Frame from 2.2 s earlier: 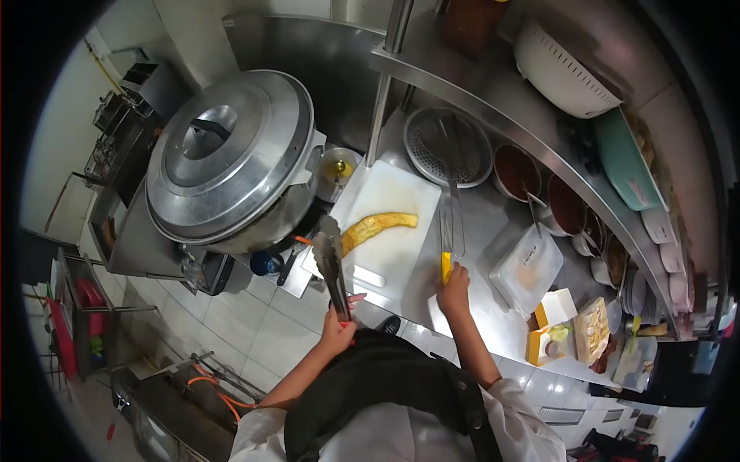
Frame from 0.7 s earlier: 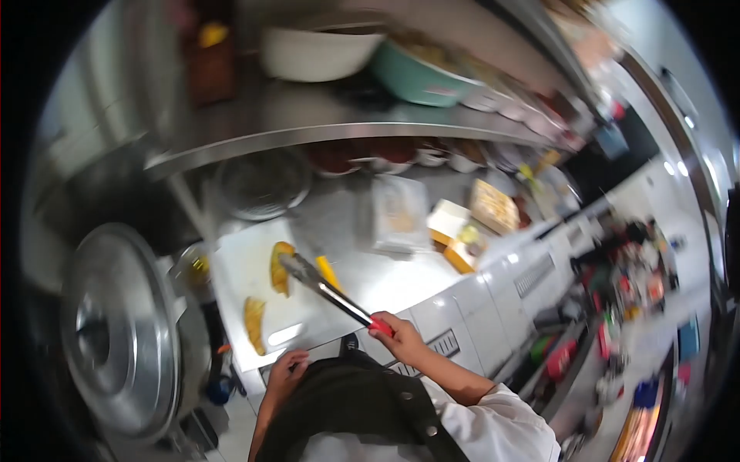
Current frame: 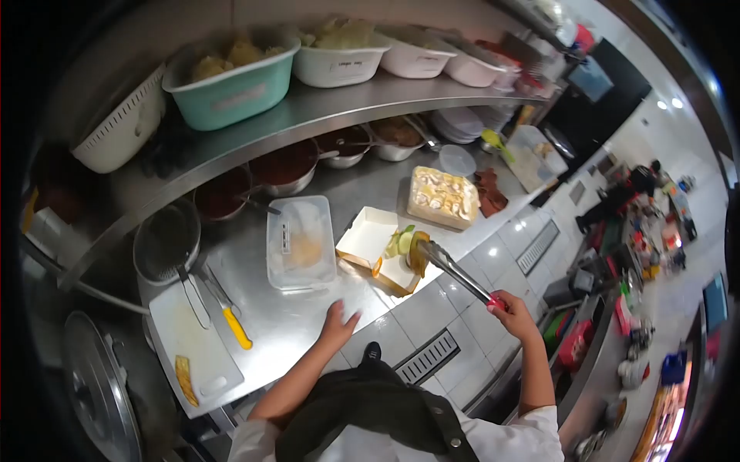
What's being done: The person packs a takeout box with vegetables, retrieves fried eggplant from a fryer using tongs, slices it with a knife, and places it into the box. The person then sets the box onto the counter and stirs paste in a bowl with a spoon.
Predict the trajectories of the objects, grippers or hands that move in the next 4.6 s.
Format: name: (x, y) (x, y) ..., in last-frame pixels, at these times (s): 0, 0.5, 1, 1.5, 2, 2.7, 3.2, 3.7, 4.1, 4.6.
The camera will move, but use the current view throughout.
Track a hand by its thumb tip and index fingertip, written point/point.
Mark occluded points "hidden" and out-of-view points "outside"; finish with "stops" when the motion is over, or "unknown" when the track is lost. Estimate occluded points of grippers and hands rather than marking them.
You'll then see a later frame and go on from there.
metal tongs with red handle: (459, 273) (430, 240) (428, 235) (417, 237) (422, 238) (279, 380) (212, 414) (206, 413) (280, 390) (457, 262)
fried eggplant piece: (417, 253) (399, 266) (399, 268) (400, 276) stops
fried eggplant piece: (185, 379) (185, 379) (185, 379) (185, 379) (185, 379) (185, 379) (185, 379) (187, 380) (243, 358) (400, 245)
left hand: (357, 313)/(342, 300) (381, 271)/(375, 268) (379, 273)/(374, 270) (381, 276)/(376, 272) (382, 275)/(377, 272) (314, 387)/(321, 388) (240, 442)/(247, 440) (242, 439)/(249, 439) (265, 417)/(274, 419) (349, 357)/(355, 360)
right hand: (489, 309)/(492, 302) (463, 233)/(463, 236) (460, 220)/(461, 221) (446, 221)/(440, 219) (455, 228)/(449, 224) (325, 377)/(331, 378) (231, 415)/(240, 419) (235, 425)/(241, 425) (337, 420)/(339, 421) (501, 278)/(498, 284)

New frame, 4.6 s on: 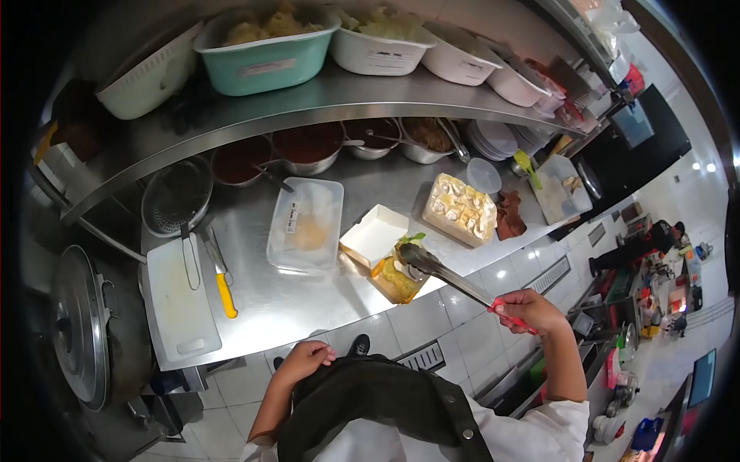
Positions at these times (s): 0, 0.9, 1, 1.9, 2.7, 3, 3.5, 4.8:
metal tongs with red handle: (457, 282) (455, 300) (459, 290) (427, 285) (440, 274) (433, 270) (420, 270) outside
fried eggplant piece: (404, 251) (402, 272) (398, 269) (398, 269) (401, 260) (399, 259) (399, 259) hidden
left hand: (327, 351)/(332, 355) (356, 329)/(359, 333) (352, 330)/(355, 333) (369, 311)/(367, 307) (385, 278)/(376, 277) (386, 274)/(379, 276) (383, 271)/(375, 271) outside
right hand: (497, 309)/(493, 315) (490, 314)/(487, 323) (495, 309)/(492, 315) (452, 311)/(458, 299) (467, 297)/(469, 286) (465, 277)/(468, 271) (454, 264)/(458, 261) outside

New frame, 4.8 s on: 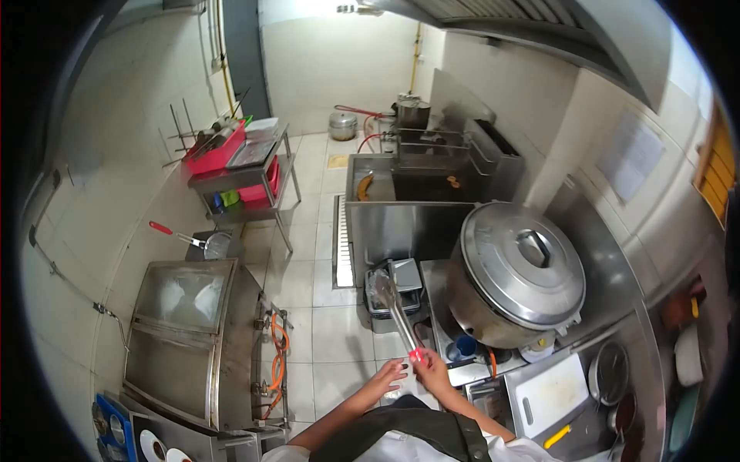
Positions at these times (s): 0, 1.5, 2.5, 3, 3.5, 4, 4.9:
metal tongs with red handle: (399, 316) (372, 136) (568, 388) (576, 375) (566, 374) (544, 388) (532, 380)
yellow-handled knife: (569, 429) (569, 429) (569, 429) (569, 429) (570, 423) (569, 403) (567, 405)
fried eggplant piece: (363, 193) (365, 132) (559, 387) (548, 403) stops
fried eggplant piece: (367, 181) (376, 118) (582, 371) (575, 376) stops
left hand: (397, 365)/(405, 363) (333, 181)/(339, 185) (471, 355)/(469, 364) (553, 390)/(547, 396) (555, 396)/(552, 391) (538, 416)/(533, 413) (529, 405)/(525, 402)
right hand: (412, 359)/(415, 352) (370, 152)/(375, 152) (543, 412)/(546, 418) (556, 399)/(559, 399) (567, 428)/(575, 425) (582, 412)/(584, 409) (578, 408)/(580, 406)

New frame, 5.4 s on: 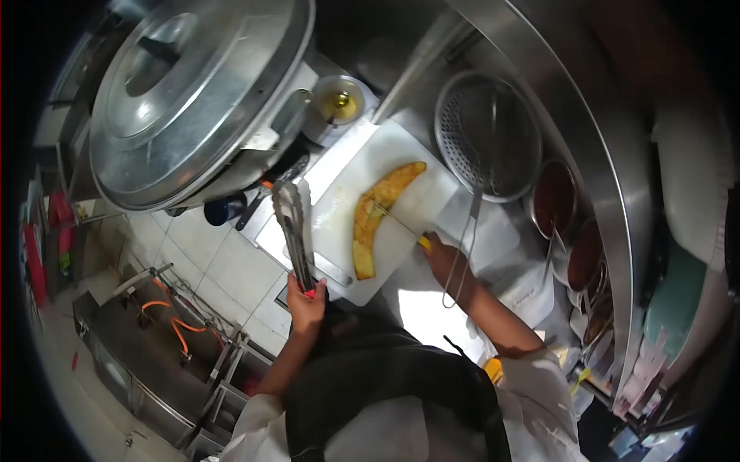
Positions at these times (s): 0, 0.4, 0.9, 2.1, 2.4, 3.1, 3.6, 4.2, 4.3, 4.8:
metal tongs with red handle: (297, 239) (296, 239) (299, 242) (343, 257) (395, 297) (415, 297) (172, 311) (126, 202) (135, 204) (161, 316)
yellow-handled knife: (412, 232) (426, 243) (434, 262) (441, 264) stops
left hand: (322, 281)/(309, 277) (322, 280)/(309, 281) (321, 287)/(308, 286) (311, 313)/(324, 297) (350, 359)/(364, 340) (294, 369)/(305, 359) (204, 343)/(209, 329) (128, 320)/(130, 312) (123, 316)/(126, 308) (133, 290)/(138, 295)
right hand: (423, 249)/(430, 239) (439, 265)/(448, 255) (451, 298)/(459, 291) (295, 342)/(301, 312) (354, 345)/(360, 332) (398, 336)/(405, 330) (196, 352)/(200, 333) (137, 220)/(136, 208) (144, 219)/(144, 206) (177, 365)/(189, 346)

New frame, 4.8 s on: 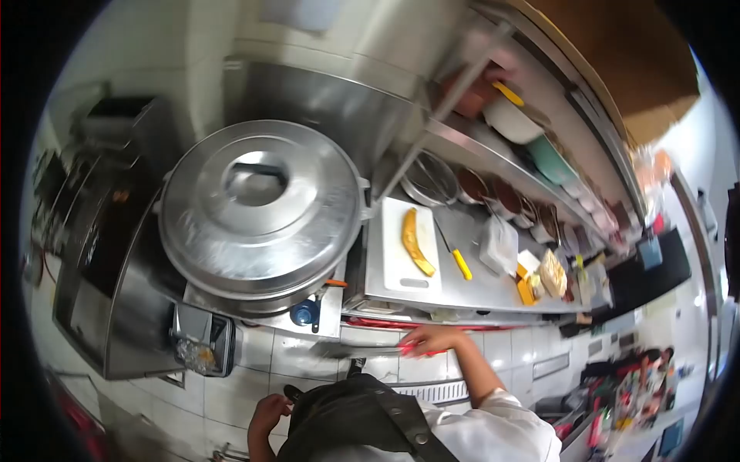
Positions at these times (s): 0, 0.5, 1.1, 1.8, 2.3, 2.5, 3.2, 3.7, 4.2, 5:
metal tongs with red handle: (364, 350) (463, 276) (552, 273) (568, 296) (571, 285) (567, 288) (560, 289) stops
fried eggplant piece: (420, 261) (418, 255) (519, 270) (537, 291) (540, 289) (537, 288) (531, 291) (534, 290) (533, 286) (528, 290)
left hand: (284, 400)/(289, 405) (416, 336)/(415, 339) (442, 307)/(436, 310) (524, 312)/(517, 315) (529, 305)/(524, 307) (532, 299)/(527, 301) (522, 290)/(518, 292) (527, 293)/(523, 295) (544, 287)/(545, 280) (534, 287)/(538, 283)
right hand: (408, 358)/(400, 349) (483, 298)/(484, 294) (577, 290)/(577, 288) (580, 308)/(579, 307) (583, 295)/(581, 294) (579, 294)/(577, 294) (576, 295)/(574, 294) (574, 298)/(572, 296) (575, 300)/(574, 299) (569, 305)/(568, 304)

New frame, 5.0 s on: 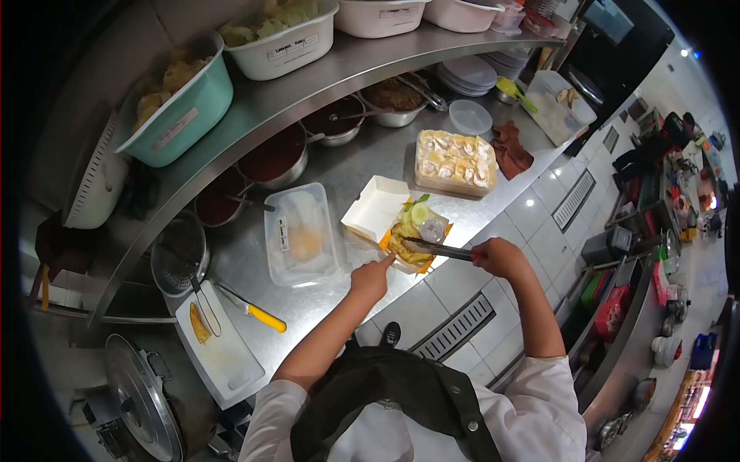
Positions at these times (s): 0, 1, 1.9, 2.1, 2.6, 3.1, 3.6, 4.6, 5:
metal tongs with red handle: (442, 249) (450, 251) (301, 323) (224, 360) (186, 346) (343, 310) (436, 247) (452, 226) (175, 305)
fried eggplant piece: (199, 325) (199, 325) (199, 325) (199, 325) (192, 325) (319, 250) (410, 252) stops
left hand: (380, 277)/(393, 255) (383, 280)/(397, 257) (338, 367)/(341, 362) (278, 393)/(279, 392) (229, 409)/(233, 407) (257, 397)/(262, 394) (353, 356)/(354, 355) (334, 356)/(335, 354) (267, 388)/(271, 384)
right hand: (479, 265)/(477, 258) (494, 251)/(491, 248) (356, 345)/(351, 324) (259, 376)/(263, 375) (210, 366)/(212, 364) (379, 377)/(393, 353) (481, 250)/(476, 248) (497, 248)/(493, 236) (211, 325)/(215, 318)

